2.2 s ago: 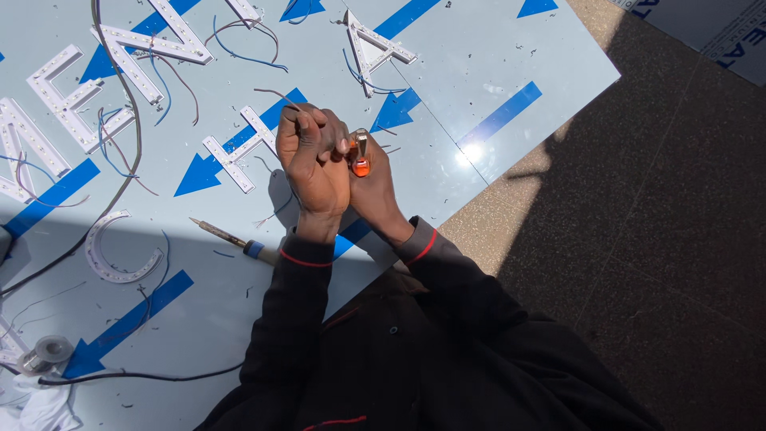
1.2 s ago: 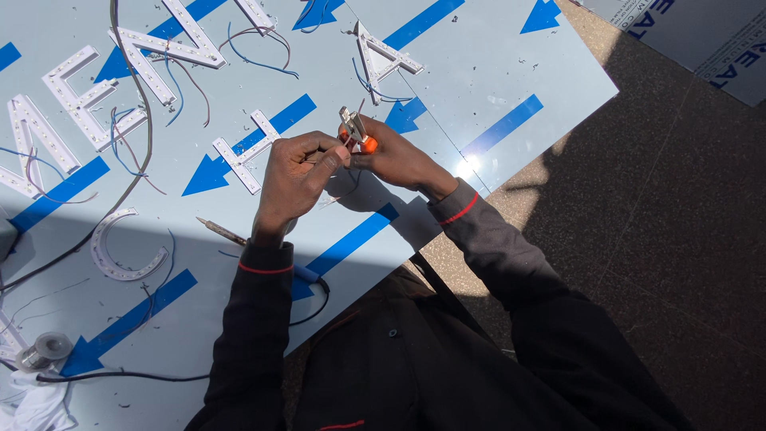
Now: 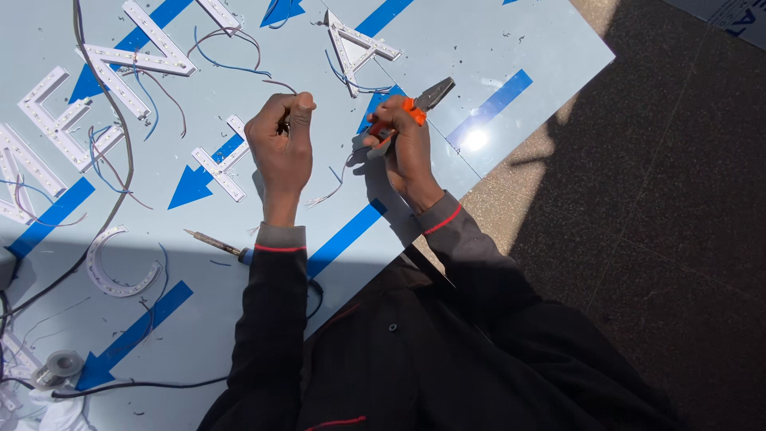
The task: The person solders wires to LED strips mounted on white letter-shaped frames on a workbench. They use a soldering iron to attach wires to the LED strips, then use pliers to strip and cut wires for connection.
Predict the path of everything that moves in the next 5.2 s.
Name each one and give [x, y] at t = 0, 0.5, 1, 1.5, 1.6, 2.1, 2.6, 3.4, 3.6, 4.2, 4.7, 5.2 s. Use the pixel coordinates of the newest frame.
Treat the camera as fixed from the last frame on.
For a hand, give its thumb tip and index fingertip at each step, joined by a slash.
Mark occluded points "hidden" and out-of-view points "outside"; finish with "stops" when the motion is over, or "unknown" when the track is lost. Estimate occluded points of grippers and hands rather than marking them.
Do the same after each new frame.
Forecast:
orange-handled pliers: [414, 109] [472, 127] [438, 118] [396, 122] [394, 126] [367, 141] [400, 128] [321, 154] [325, 155] [335, 152] [375, 123] [446, 103]
short brown wire: [287, 89] [386, 149] stops
short blue wire: [348, 83] [372, 92] [378, 83] [365, 106] [363, 108] [337, 124] [197, 125] [322, 138] [324, 139] [284, 130] [234, 92] [366, 143]
left hand: [308, 104]/[317, 121] [374, 111]/[376, 100] [376, 91]/[375, 86] [382, 134]/[388, 126] [377, 140]/[383, 132] [336, 139]/[353, 144] [211, 138]/[243, 143] [310, 163]/[307, 170] [311, 165]/[300, 161] [277, 143]/[315, 139] [245, 103]/[273, 105] [356, 128]/[344, 112]
right hand: [381, 120]/[385, 113] [439, 144]/[454, 116] [422, 138]/[416, 112] [361, 126]/[374, 100] [369, 126]/[372, 106] [340, 132]/[356, 126] [368, 132]/[378, 124] [333, 173]/[312, 154] [328, 177]/[318, 158] [317, 175]/[314, 165] [345, 129]/[347, 119] [421, 126]/[425, 90]

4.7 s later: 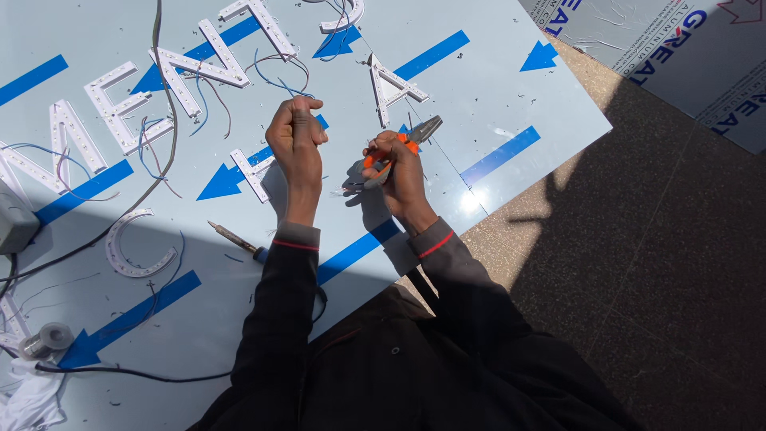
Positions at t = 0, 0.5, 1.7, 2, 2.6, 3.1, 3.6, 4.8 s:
orange-handled pliers: [405, 144] [468, 137] [302, 75] [278, 92] [310, 92] [342, 106] [297, 86] [293, 95]
short blue wire: [293, 95] [389, 160] stops
short brown wire: [287, 59] [287, 59] [260, 61] [253, 91] [273, 70] outside [262, 54] [280, 70]
left hand: [300, 105]/[322, 111] [387, 145]/[377, 131] [267, 78]/[271, 69] [254, 99]/[256, 87] [257, 67]/[281, 66] [224, 41]/[244, 48] [245, 63]/[256, 68] [270, 90]/[280, 87]
right hand: [377, 144]/[379, 137] [444, 153]/[451, 124] [283, 79]/[281, 61] [250, 88]/[254, 70] [299, 85]/[300, 79] [318, 108]/[330, 100] [296, 129]/[278, 94] [281, 121]/[275, 105]

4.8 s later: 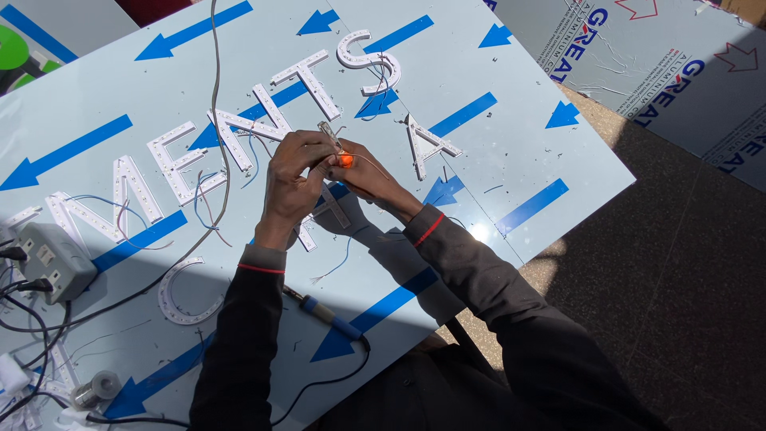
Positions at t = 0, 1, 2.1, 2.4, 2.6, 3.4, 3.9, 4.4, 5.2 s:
orange-handled pliers: [337, 150] [420, 148] [395, 134] [388, 138] [383, 140] [359, 160] [378, 166] [354, 167] [360, 181]
short brown wire: [336, 134] [328, 119] stops
short blue wire: hidden [295, 95] [378, 132] [369, 144] [364, 148] [305, 118] [265, 132] [333, 148] [292, 146]
left hand: [327, 151]/[336, 148] [325, 110]/[309, 97] [381, 138]/[392, 135] [378, 145]/[378, 136] [372, 146]/[370, 138] [327, 135]/[338, 138] [272, 141]/[285, 143] [328, 157]/[336, 159] [293, 160]/[302, 157]
right hand: [325, 173]/[320, 159] [404, 165]/[403, 139] [383, 129]/[390, 111] [375, 131]/[383, 109] [369, 134]/[374, 112] [345, 164]/[343, 160] [354, 163]/[361, 156] [354, 189]/[341, 170] [348, 206]/[338, 183]

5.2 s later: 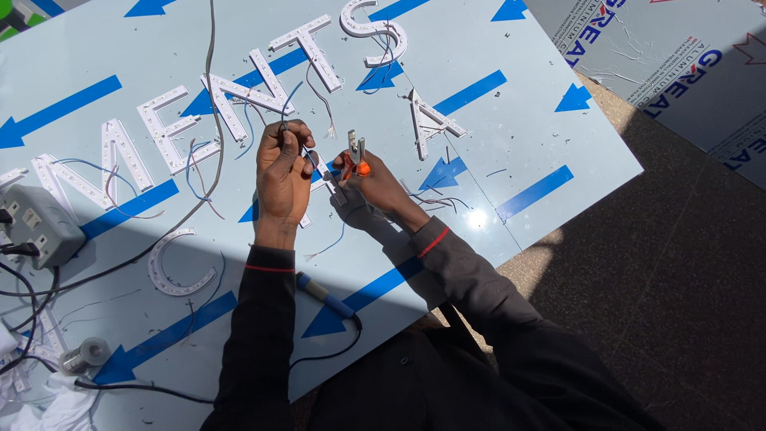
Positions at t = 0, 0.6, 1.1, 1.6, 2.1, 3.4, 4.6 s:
orange-handled pliers: [358, 159] [348, 167] [332, 159] [330, 154] [332, 157] [358, 139] [357, 148]
short blue wire: [286, 117] [276, 109] [271, 120] [269, 122] [268, 127] [310, 130] [329, 162]
left hand: [287, 133]/[296, 130] [274, 129]/[285, 122] [288, 141]/[292, 133] [290, 145]/[291, 139] [287, 148]/[290, 144] [295, 149]/[304, 148] [325, 163]/[332, 165]
right hand: [344, 184]/[335, 160] [341, 191]/[330, 168] [327, 181]/[316, 157] [318, 174]/[320, 150] [326, 181]/[314, 152] [351, 172]/[333, 138] [342, 138]/[349, 120]

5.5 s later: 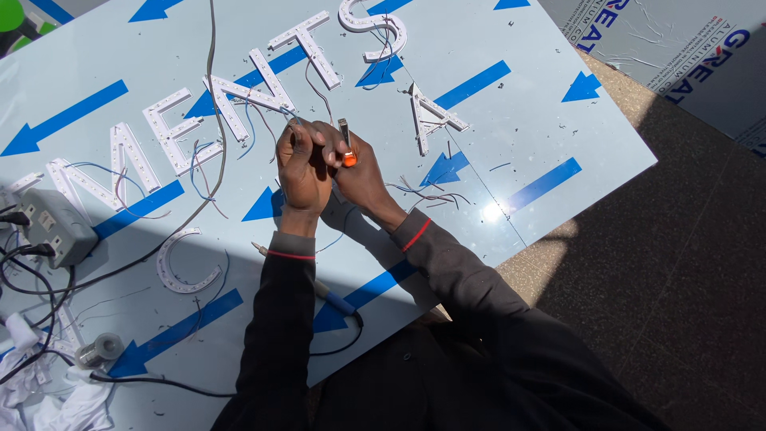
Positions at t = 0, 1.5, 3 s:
orange-handled pliers: [347, 147] [411, 141] [364, 120]
short blue wire: [291, 116] hidden [313, 72]
left hand: [297, 129]/[324, 142] [360, 61]/[357, 61] [335, 128]/[349, 118]
right hand: [327, 156]/[331, 154] [391, 140]/[404, 124] [342, 112]/[355, 97]

